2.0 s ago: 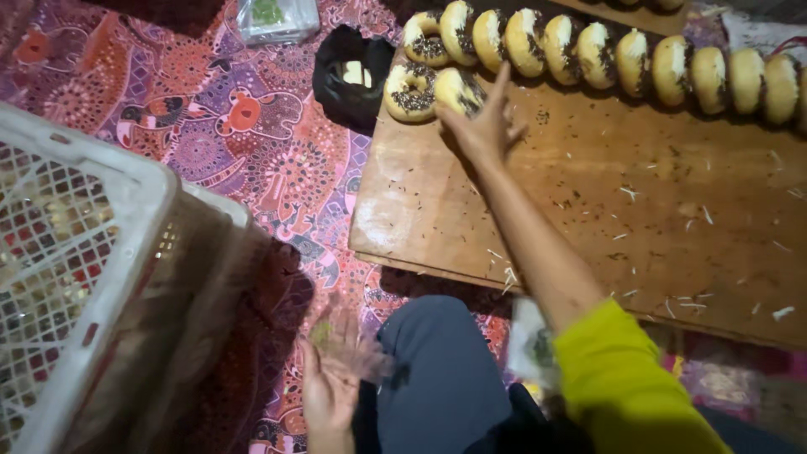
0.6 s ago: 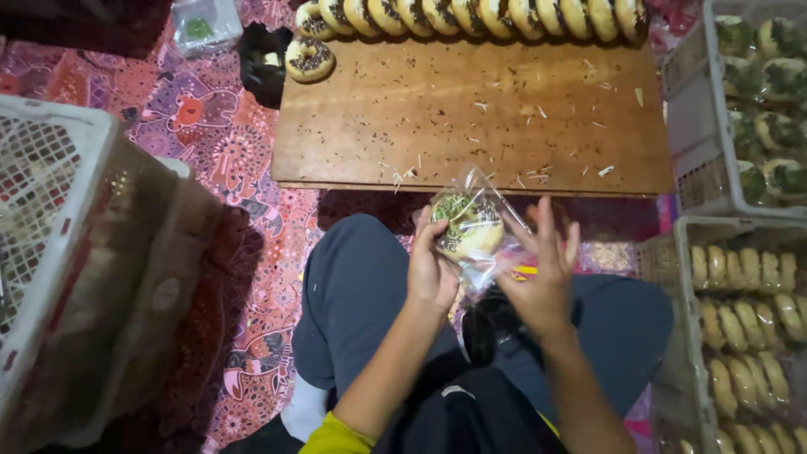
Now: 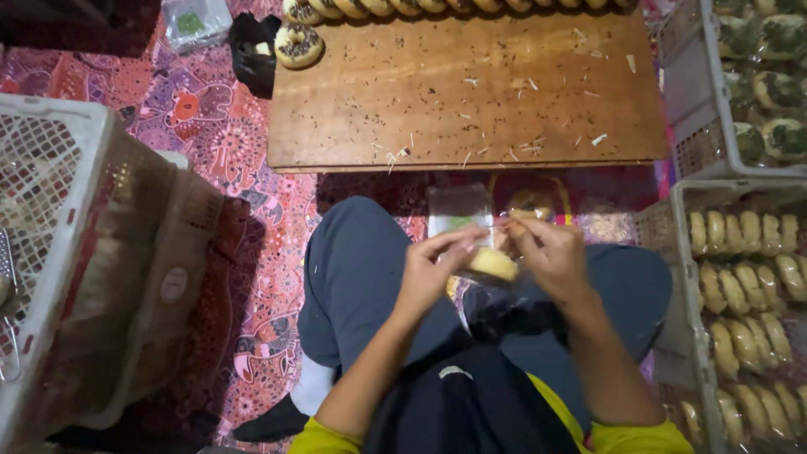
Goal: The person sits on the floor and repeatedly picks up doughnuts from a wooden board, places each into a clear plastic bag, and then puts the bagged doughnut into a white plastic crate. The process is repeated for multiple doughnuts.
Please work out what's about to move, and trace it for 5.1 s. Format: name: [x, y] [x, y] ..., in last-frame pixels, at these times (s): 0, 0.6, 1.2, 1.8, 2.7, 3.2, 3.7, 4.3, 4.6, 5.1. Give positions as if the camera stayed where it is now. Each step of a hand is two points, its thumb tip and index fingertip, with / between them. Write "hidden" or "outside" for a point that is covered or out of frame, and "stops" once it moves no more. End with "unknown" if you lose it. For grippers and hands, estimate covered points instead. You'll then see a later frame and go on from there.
chocolate-sprinkled doughnut: [490, 264] [442, 327] [399, 273] [423, 262] [540, 202] stops
chocolate-sprinkled doughnut: [299, 45] [299, 45] [299, 45] [299, 45] [299, 45] [299, 45] [348, 110] [394, 164] [444, 203] [484, 228]
clear plastic bag with green logo: [489, 261] [444, 326] [397, 269] [421, 261] [540, 204] stops
clear plastic bag with green logo: hidden hidden hidden hidden [449, 218] [262, 265] [271, 263] [312, 182] [422, 185] [483, 220]
left hand: [465, 237]/[470, 224] [436, 300]/[451, 303] [355, 256]/[362, 255] [404, 278]/[397, 262] [445, 241]/[438, 197] [237, 262]/[259, 248] [239, 257]/[260, 242] [279, 184]/[298, 162] [400, 184]/[399, 164] [478, 235]/[454, 199]
right hand: [510, 223]/[509, 212] [554, 288]/[555, 237] [416, 238]/[405, 241] [450, 250]/[454, 235] [448, 220]/[452, 220] [297, 131]/[306, 94] [334, 112]/[349, 53] [366, 180]/[414, 90] [433, 233]/[488, 144] [508, 231]/[509, 215]

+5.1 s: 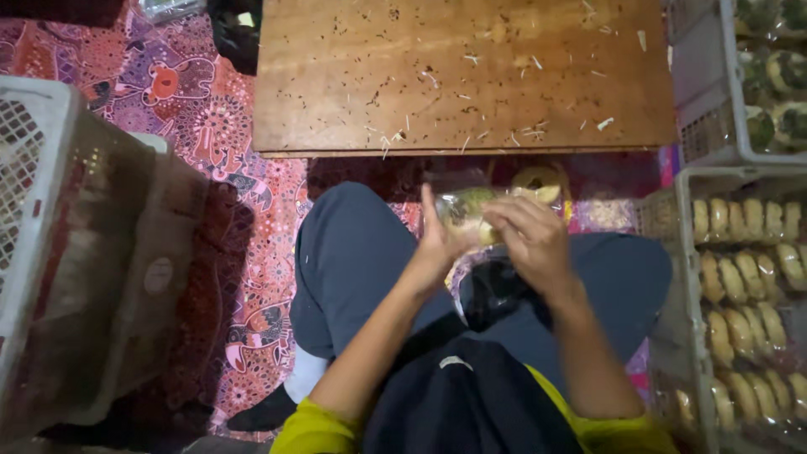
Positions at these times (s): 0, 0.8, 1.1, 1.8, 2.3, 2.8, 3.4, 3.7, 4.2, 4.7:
chocolate-sprinkled doughnut: [540, 185] [540, 185] [540, 185] [540, 185] [540, 185] [643, 243] outside [787, 334] [787, 334] hidden
chocolate-sprinkled doughnut: [473, 217] [476, 318] [416, 328] [403, 319] [354, 257] [500, 192] outside [780, 338] [785, 330] hidden
clear plastic bag with green logo: [540, 187] [540, 187] [540, 187] [540, 187] [540, 187] [643, 243] outside [786, 335] [786, 335] hidden
clear plastic bag with green logo: [469, 212] [481, 313] [437, 320] [410, 313] [354, 254] [504, 192] outside [781, 338] [785, 330] hidden
left hand: [465, 227]/[441, 188] [455, 287]/[460, 268] [395, 301]/[409, 287] [360, 274]/[378, 270] [334, 275]/[333, 269] [486, 191]/[484, 183] [421, 183]/[419, 171] [412, 192]/[416, 179] [412, 184]/[420, 173] [380, 201]/[382, 192]
right hand: [495, 223]/[496, 207] [484, 293]/[482, 269] [522, 272]/[534, 266] [417, 279]/[404, 267] [390, 250]/[392, 249] [513, 191]/[528, 191] [794, 338]/outside [785, 346]/[797, 353] [734, 399]/[800, 410] [702, 390]/[753, 362]

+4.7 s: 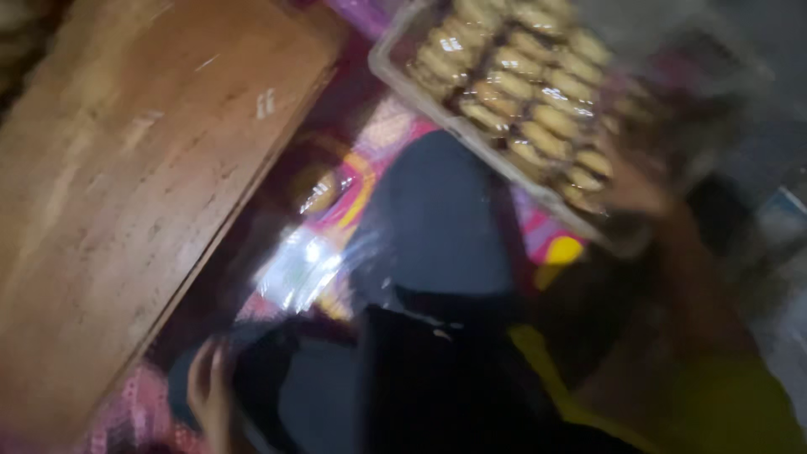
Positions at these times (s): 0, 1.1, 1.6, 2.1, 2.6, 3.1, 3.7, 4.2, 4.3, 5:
chocolate-sprinkled doughnut: hidden hidden hidden hidden outside outside [159, 2] [209, 86] [198, 170] [228, 343]
clear plastic bag with green logo: hidden [288, 285] [324, 327] [268, 339] [194, 312] [203, 296] [163, 322] [118, 268] [108, 283] [167, 297]
left hand: [219, 356]/[214, 342] [281, 281]/[248, 271] [223, 332]/[244, 302] [244, 315]/[270, 288] [221, 325]/[165, 303] [149, 323]/[169, 296] [116, 349]/[119, 323] [107, 329]/[99, 317] [106, 342]/[97, 323] [147, 375]/[154, 312]
right hand: [579, 199]/[589, 140] [277, 273]/[278, 247] [307, 288]/[300, 282] [281, 341]/[265, 329] [269, 299]/[261, 281] [133, 111]/[117, 79] [172, 18]/outside [221, 119]/[251, 28] [220, 196]/[243, 89] [285, 345]/[288, 283]

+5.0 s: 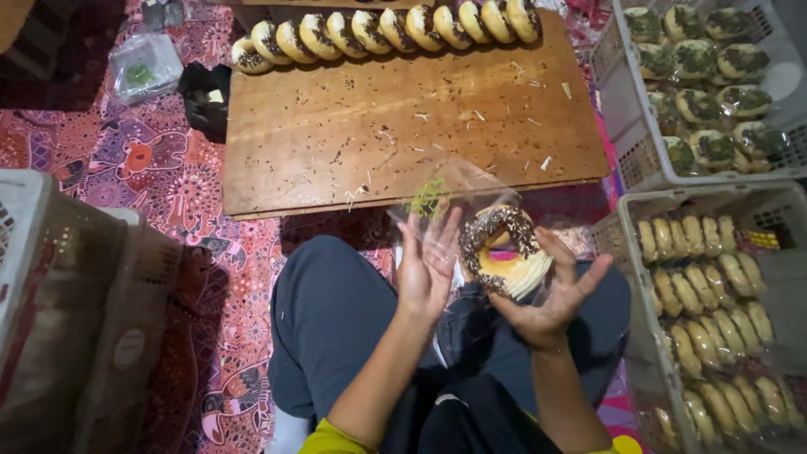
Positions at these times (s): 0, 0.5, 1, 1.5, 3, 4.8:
chocolate-sprinkled doughnut: [506, 250] [492, 248] [472, 237] [473, 300] [349, 302] hidden
clear plastic bag with green logo: [448, 202] [484, 243] [475, 242] [474, 291] [349, 303] hidden
left hand: [398, 226]/[418, 203] [460, 231]/[482, 217] [462, 233]/[473, 222] [448, 270]/[466, 266] [322, 329]/[322, 328] [364, 242]/[388, 244]
right hand: [488, 289]/[598, 250] [486, 279]/[590, 230] [505, 265]/[549, 226] [497, 276]/[488, 256] [379, 295]/[386, 299] [516, 69]/[546, 32]

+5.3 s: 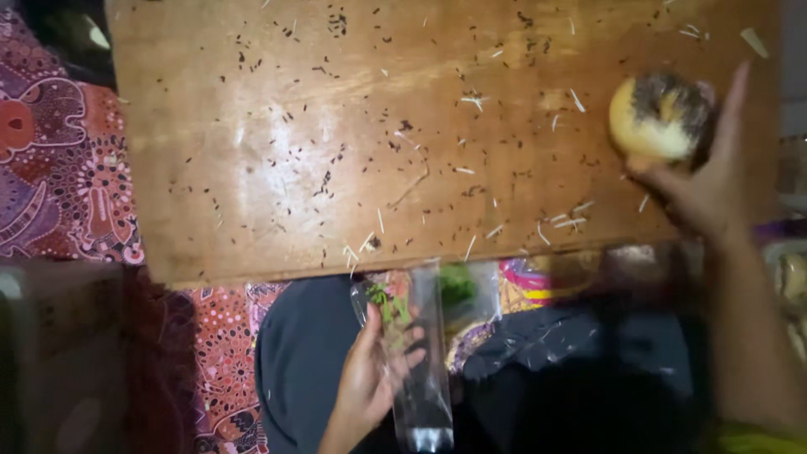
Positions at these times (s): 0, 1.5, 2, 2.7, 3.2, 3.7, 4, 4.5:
chocolate-sprinkled doughnut: hidden [559, 280] [559, 280] [559, 280] [559, 280] [559, 280] [562, 272] [565, 263]
chocolate-sprinkled doughnut: [659, 120] outside outside outside outside [380, 415] [575, 291] [582, 265]
clear plastic bag with green logo: hidden [558, 280] [558, 280] [558, 280] [558, 280] [558, 280] [560, 273] [563, 263]
clear plastic bag with green logo: [409, 343] outside outside outside outside [377, 417] [574, 293] [582, 267]
left hand: [368, 312]/[403, 307] [471, 372]/[466, 342] [501, 449]/[510, 431] outside [344, 442]/[352, 434] [362, 429]/[359, 403] [503, 321]/[488, 283] [552, 243]/[524, 256]
right hand: [635, 162]/[750, 76] [529, 384]/[529, 368] [514, 442]/[509, 423] outside [432, 424]/[424, 408] [411, 379]/[411, 351] [575, 278]/[599, 259] [570, 245]/[583, 237]

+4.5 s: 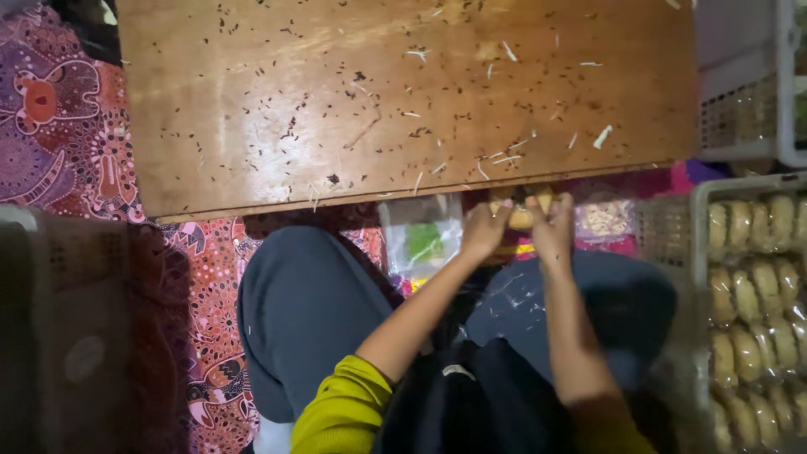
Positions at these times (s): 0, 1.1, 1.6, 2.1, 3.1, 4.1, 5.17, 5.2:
chocolate-sprinkled doughnut: [522, 203] [736, 209] [736, 226] stops
chocolate-sprinkled doughnut: hidden hidden hidden hidden [568, 99] [442, 294] outside outside
clear plastic bag with green logo: [522, 204] [736, 209] [736, 226] stops
clear plastic bag with green logo: hidden hidden [426, 244] [407, 279] [357, 242] [448, 303] outside outside
left hand: [514, 201]/[492, 217] [389, 263]/[389, 243] [411, 252]/[393, 196] [374, 251]/[388, 242] [339, 229]/[367, 224] [444, 292]/[458, 278] outside outside
right hand: [531, 202]/[545, 196] [748, 214]/[767, 205] [400, 210]/[404, 193] [419, 318]/[408, 276] [559, 150]/[646, 75] [456, 369]/[557, 312] [527, 362]/[536, 306] [518, 370]/[524, 305]

